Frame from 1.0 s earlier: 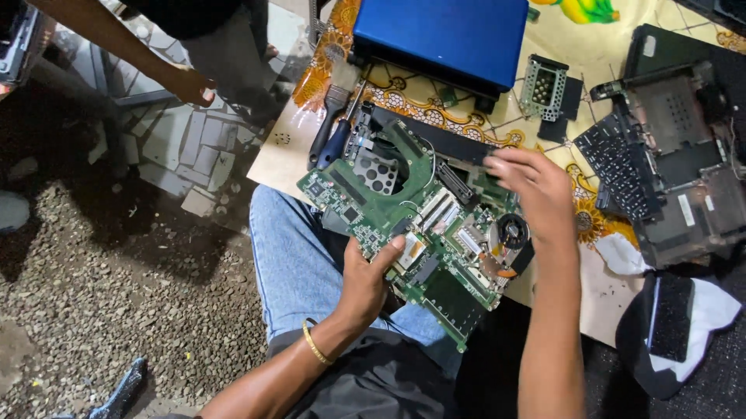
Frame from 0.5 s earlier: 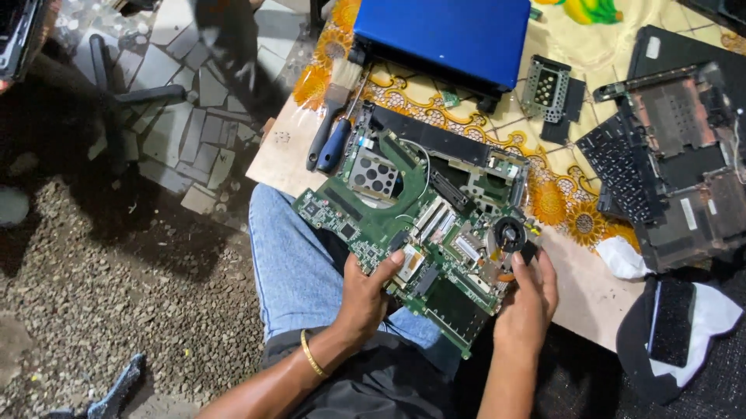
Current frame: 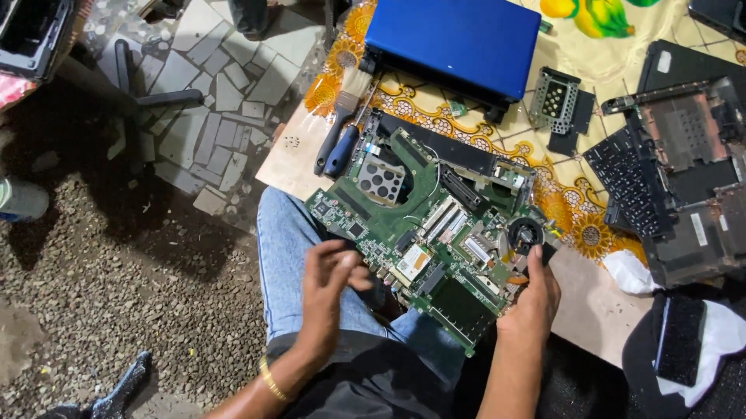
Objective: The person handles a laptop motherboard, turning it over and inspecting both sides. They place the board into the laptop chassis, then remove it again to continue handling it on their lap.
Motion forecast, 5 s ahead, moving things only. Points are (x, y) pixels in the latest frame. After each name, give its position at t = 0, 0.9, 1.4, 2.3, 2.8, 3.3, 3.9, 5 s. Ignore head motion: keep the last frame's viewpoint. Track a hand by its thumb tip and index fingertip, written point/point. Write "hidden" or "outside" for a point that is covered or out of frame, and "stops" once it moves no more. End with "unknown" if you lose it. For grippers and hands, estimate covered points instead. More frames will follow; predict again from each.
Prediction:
green laptop motherboard: (431, 236) (452, 256) (475, 256) (472, 247) (473, 245) (461, 217) (465, 217) (440, 200)
left hand: (349, 257)/(343, 243) (397, 195)/(390, 199) (420, 190)/(407, 188) (386, 178)/(423, 193) (396, 183)/(435, 203) (383, 188)/(385, 175) (391, 159)/(390, 164) (359, 174)/(357, 167)
right hand: (540, 247)/(528, 247) (551, 278)/(554, 290) (596, 261)/(587, 260) (587, 244)/(587, 244) (590, 247)/(590, 244) (569, 202)/(557, 214) (574, 200)/(579, 215) (536, 177)/(551, 195)

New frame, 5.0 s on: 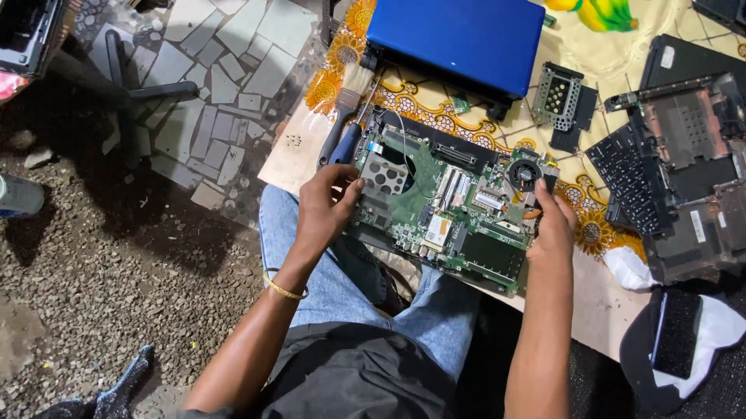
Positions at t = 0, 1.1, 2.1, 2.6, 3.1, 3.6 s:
green laptop motherboard: (443, 204) (432, 183) (451, 195) (456, 205) (471, 193) (448, 202)
left hand: (362, 179)/(360, 172) (350, 181)/(346, 169) (371, 188)/(372, 180) (370, 210)/(377, 197) (306, 214)/(319, 199) (330, 214)/(345, 205)
right hand: (537, 180)/(552, 197) (517, 155)/(521, 160) (547, 175)/(550, 181) (555, 195)/(560, 200) (570, 176)/(573, 179) (545, 179)/(555, 188)

